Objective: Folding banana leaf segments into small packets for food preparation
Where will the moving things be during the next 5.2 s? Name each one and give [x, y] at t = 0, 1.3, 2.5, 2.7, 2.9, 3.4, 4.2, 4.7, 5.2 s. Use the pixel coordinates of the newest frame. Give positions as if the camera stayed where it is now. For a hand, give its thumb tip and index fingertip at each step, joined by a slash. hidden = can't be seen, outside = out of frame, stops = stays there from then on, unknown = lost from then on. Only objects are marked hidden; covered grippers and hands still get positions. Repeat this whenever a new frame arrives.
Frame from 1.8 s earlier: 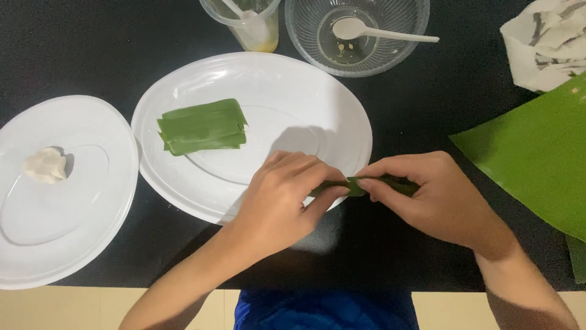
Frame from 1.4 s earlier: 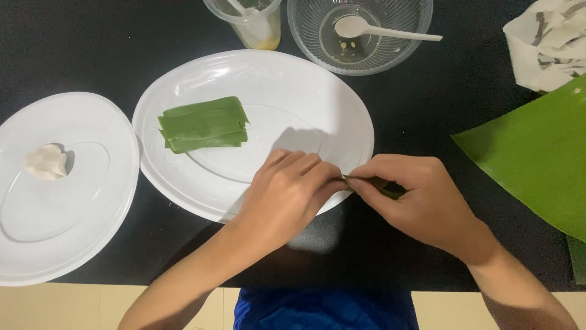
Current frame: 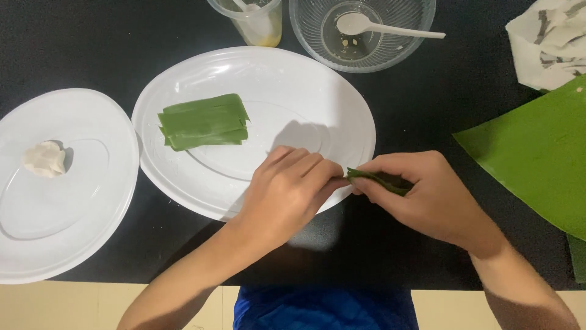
folded banana leaf strip: [364, 178] [361, 181] [376, 175] [382, 155] [372, 154] [347, 183] [216, 108] [208, 119] [214, 120]
left hand: [345, 177]/[331, 179] [337, 179]/[325, 190] [347, 184]/[345, 186] [330, 165]/[332, 165] [317, 153]/[321, 138] [343, 170]/[328, 124] [195, 102]/[173, 73] [172, 116]/[169, 105] [212, 142]/[187, 96]
right hand: [356, 186]/[349, 185] [348, 187]/[343, 182] [359, 180]/[355, 172] [368, 160]/[364, 178] [373, 158]/[351, 140] [362, 166]/[347, 195] [354, 178]/[339, 160] [364, 175]/[348, 158] [532, 148]/[526, 142]

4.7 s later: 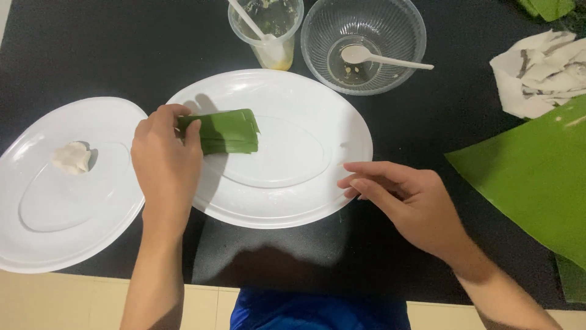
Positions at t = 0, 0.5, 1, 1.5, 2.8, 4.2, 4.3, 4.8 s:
large banana leaf sheet: [534, 174] [534, 174] [544, 176] [547, 183] [369, 217] [356, 216] [355, 217] [347, 215]
left hand: [190, 126]/[188, 116] [224, 151]/[205, 109] [216, 153]/[222, 104] [237, 139]/[233, 99] [338, 175]/[341, 149] [328, 182]/[331, 156] [328, 178]/[331, 156] [326, 178]/[328, 160]
right hand: [359, 185]/[346, 169] [513, 168]/[508, 163] [554, 158]/outside outside [354, 176]/[354, 188] [347, 182]/[351, 194] [348, 182]/[349, 194] [344, 182]/[342, 188]

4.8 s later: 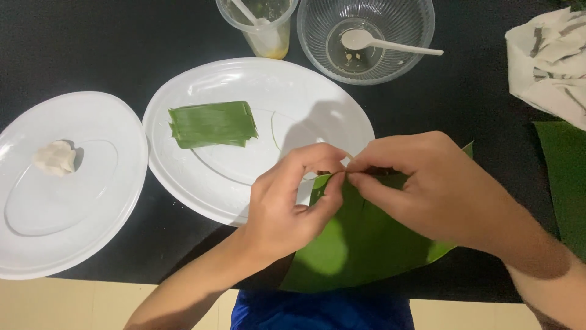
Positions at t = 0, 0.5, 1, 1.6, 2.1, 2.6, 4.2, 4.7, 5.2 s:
large banana leaf sheet: [371, 229] [370, 234] [370, 238] [371, 236] [363, 252] [395, 198] [471, 151] [559, 160] [585, 172]
long banana leaf strip with pale spot: hidden hidden hidden hidden hidden [334, 184] [374, 164] [354, 184] [342, 220]
left hand: [335, 175]/[337, 156] [332, 178]/[346, 168] [331, 175]/[347, 173] [330, 174]/[346, 167] [322, 164]/[322, 154] [335, 172]/[318, 109] [347, 211]/[352, 162] [351, 193]/[355, 123] [339, 226]/[363, 176]
right hand: [354, 179]/[351, 185] [345, 172]/[345, 183] [353, 177]/[357, 197] [352, 176]/[367, 196] [357, 220]/[356, 223] [394, 146]/[389, 144] [518, 56]/[511, 50] outside/[576, 101] [400, 233]/[367, 193]

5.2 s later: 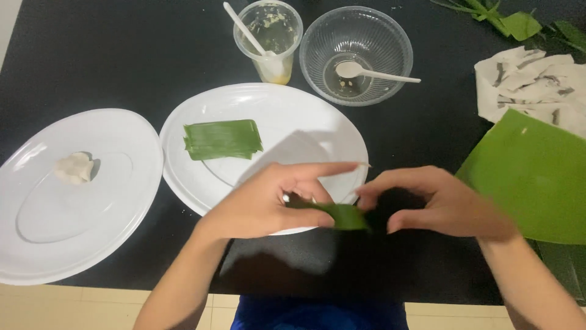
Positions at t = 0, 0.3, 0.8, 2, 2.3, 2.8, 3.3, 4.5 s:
long banana leaf strip with pale spot: [337, 215] [324, 184] [318, 159] [287, 170] [280, 217] [284, 144] [332, 164] [365, 193]
left hand: [334, 221]/[353, 177] [306, 178]/[305, 117] [303, 144]/[252, 85] [345, 178]/[351, 171] [357, 206]/[370, 195] [334, 174]/[334, 162] [366, 205]/[326, 118] [349, 175]/[365, 166]
right hand: [387, 229]/[358, 197] [361, 226]/[355, 209] [362, 190]/[343, 192] [368, 188]/[343, 204] [366, 193]/[363, 223] [394, 169]/[377, 166] [375, 191]/[364, 176] [378, 194]/[356, 182]

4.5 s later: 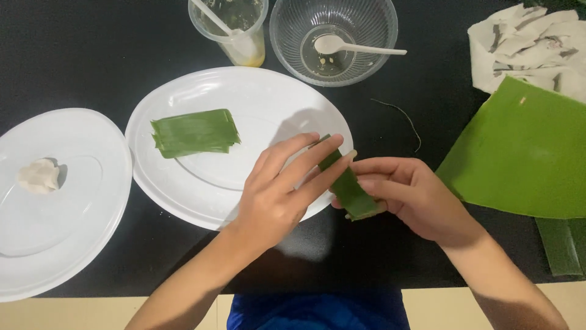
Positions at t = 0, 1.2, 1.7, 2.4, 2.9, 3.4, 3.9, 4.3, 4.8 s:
long banana leaf strip with pale spot: [348, 185] [329, 188] [328, 193] [325, 199] [334, 190] [345, 173] [331, 178] [322, 154] [305, 149]
left hand: [329, 168]/[344, 158] [322, 165]/[336, 162] [317, 165]/[331, 163] [307, 166]/[318, 164] [313, 163]/[326, 167] [307, 162]/[311, 125] [297, 156]/[309, 140] [306, 160]/[291, 130] [303, 159]/[288, 143]
right hand: [364, 185]/[340, 172] [343, 205]/[328, 188] [343, 209]/[327, 195] [343, 214]/[326, 199] [353, 205]/[336, 193] [363, 192]/[348, 176] [351, 209]/[347, 191] [363, 186]/[355, 170] [334, 170]/[325, 147]

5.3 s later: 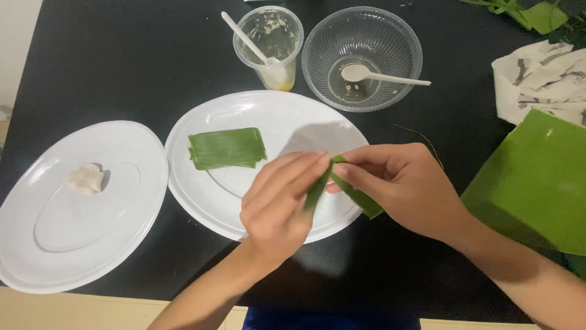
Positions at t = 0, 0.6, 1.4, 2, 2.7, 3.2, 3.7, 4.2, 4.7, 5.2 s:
long banana leaf strip with pale spot: [339, 176] [317, 150] [323, 173] [307, 170] [304, 177] [305, 178] [306, 176] [310, 179] [320, 181] [348, 187]
left hand: [309, 174]/[324, 163] [315, 167]/[259, 115] [331, 181]/[332, 154] [285, 153]/[285, 125] [277, 156]/[277, 126] [279, 149]/[284, 126] [291, 147]/[300, 132] [284, 150]/[284, 116] [294, 152]/[293, 127] [315, 162]/[321, 133]
right hand: [340, 171]/[327, 172] [335, 182]/[333, 179] [340, 176]/[339, 170] [332, 171]/[331, 167] [324, 194]/[328, 172] [316, 196]/[328, 192] [319, 195]/[324, 177] [325, 195]/[326, 190] [332, 195]/[334, 193] [339, 163]/[318, 195]

